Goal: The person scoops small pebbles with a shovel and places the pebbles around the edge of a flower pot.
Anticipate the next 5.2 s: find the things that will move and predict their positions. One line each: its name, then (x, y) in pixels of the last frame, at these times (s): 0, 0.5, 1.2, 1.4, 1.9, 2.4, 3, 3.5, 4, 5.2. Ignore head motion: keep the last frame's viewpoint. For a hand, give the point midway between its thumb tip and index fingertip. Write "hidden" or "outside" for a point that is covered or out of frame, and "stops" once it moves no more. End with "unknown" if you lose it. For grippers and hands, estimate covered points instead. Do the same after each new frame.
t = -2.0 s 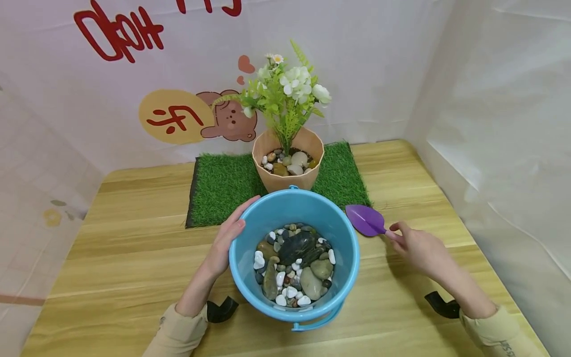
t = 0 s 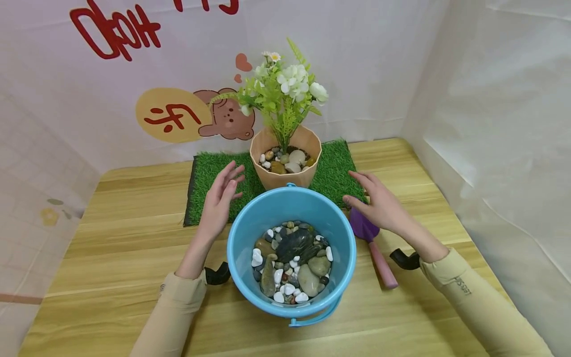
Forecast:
peach flower pot with white flowers: (285, 158) (285, 158) (285, 158) (285, 158) (286, 158) (286, 157) (298, 154) (336, 158) (342, 163) (342, 164)
left hand: (235, 170) (250, 146) (256, 141) (256, 142) (257, 142) (258, 142) (274, 145) (312, 142) (318, 148) (281, 139)
right hand: (348, 184) (327, 147) (313, 137) (313, 138) (314, 137) (314, 137) (329, 131) (368, 136) (373, 139) (378, 141)

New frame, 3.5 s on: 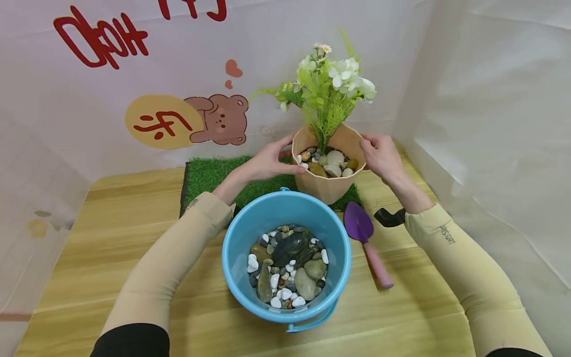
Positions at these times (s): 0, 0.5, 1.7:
left hand: (303, 148) (309, 153) (272, 146)

